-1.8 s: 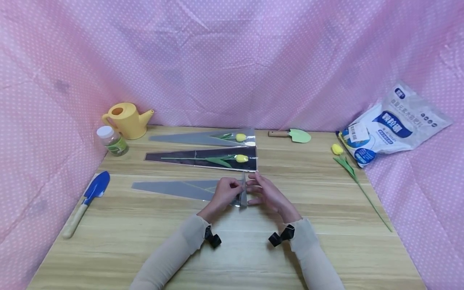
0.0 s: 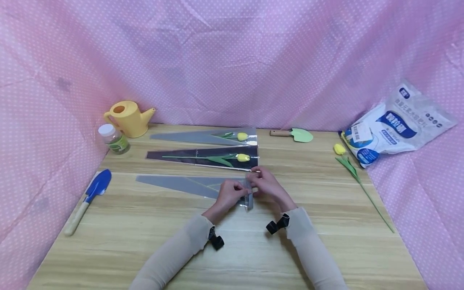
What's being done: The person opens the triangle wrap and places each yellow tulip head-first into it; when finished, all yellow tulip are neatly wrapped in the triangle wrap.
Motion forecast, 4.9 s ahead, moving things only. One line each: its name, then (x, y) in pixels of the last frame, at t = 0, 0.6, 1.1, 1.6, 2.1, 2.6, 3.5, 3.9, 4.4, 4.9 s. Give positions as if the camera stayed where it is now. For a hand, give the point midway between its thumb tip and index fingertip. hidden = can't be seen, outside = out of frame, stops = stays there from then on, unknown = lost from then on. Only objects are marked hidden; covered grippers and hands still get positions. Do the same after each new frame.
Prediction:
right hand: (247, 174) (247, 174) (253, 178) (258, 182) (259, 183) (262, 180) (309, 168) (330, 170) (357, 178) (367, 186)

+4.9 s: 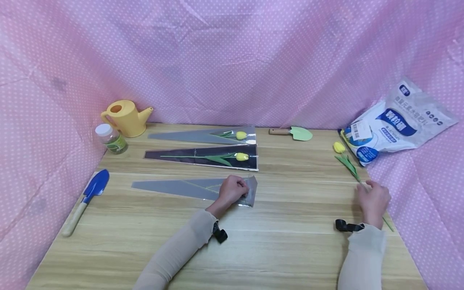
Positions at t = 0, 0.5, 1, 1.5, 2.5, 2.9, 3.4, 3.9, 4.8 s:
yellow tulip with green stem: (358, 179) (358, 178) (355, 179) (345, 179) (324, 175) (318, 173) (316, 171) (314, 168) (311, 169)
right hand: (367, 185) (366, 188) (364, 191) (355, 191) (326, 188) (318, 183) (313, 180) (307, 175) (304, 171)

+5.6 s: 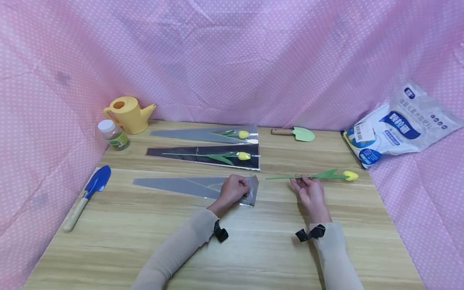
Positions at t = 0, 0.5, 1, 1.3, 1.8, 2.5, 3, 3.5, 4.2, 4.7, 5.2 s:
yellow tulip with green stem: (314, 176) (316, 183) (313, 186) (316, 187) (318, 187) (310, 186) (304, 183) (304, 184) (290, 184) (287, 184) (277, 185)
left hand: (247, 191) (248, 191) (247, 190) (247, 190) (247, 187) (251, 184) (252, 184) (252, 184) (256, 185) stops
right hand: (305, 176) (304, 183) (299, 186) (300, 186) (301, 184) (290, 184) (292, 181) (296, 182) (283, 183) (291, 181) (281, 182)

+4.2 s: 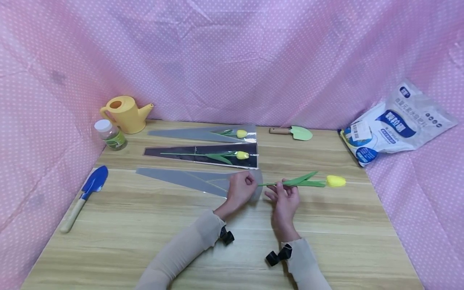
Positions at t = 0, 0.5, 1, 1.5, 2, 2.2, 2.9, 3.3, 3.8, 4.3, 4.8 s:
yellow tulip with green stem: (289, 183) (286, 183) (276, 183) (271, 183) (267, 184) (266, 184) (262, 184) (261, 184) (256, 184) (255, 184) (248, 185)
right hand: (281, 182) (289, 180) (279, 181) (280, 181) (279, 182) (278, 182) (283, 182) (281, 183) (275, 183) (277, 186) (270, 186)

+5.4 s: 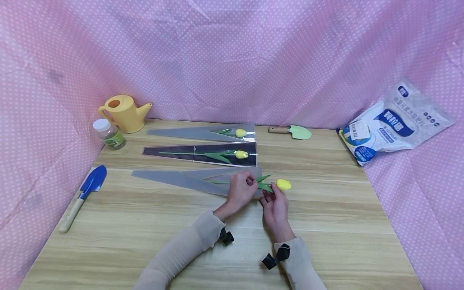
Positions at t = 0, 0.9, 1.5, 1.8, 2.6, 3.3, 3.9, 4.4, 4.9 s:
gray translucent triangle wrap: (207, 181) (207, 184) (211, 183) (213, 183) (218, 182) stops
right hand: (273, 184) (265, 184) (270, 183) (272, 183) (277, 183) (278, 183) (286, 180) (287, 180) (283, 182)

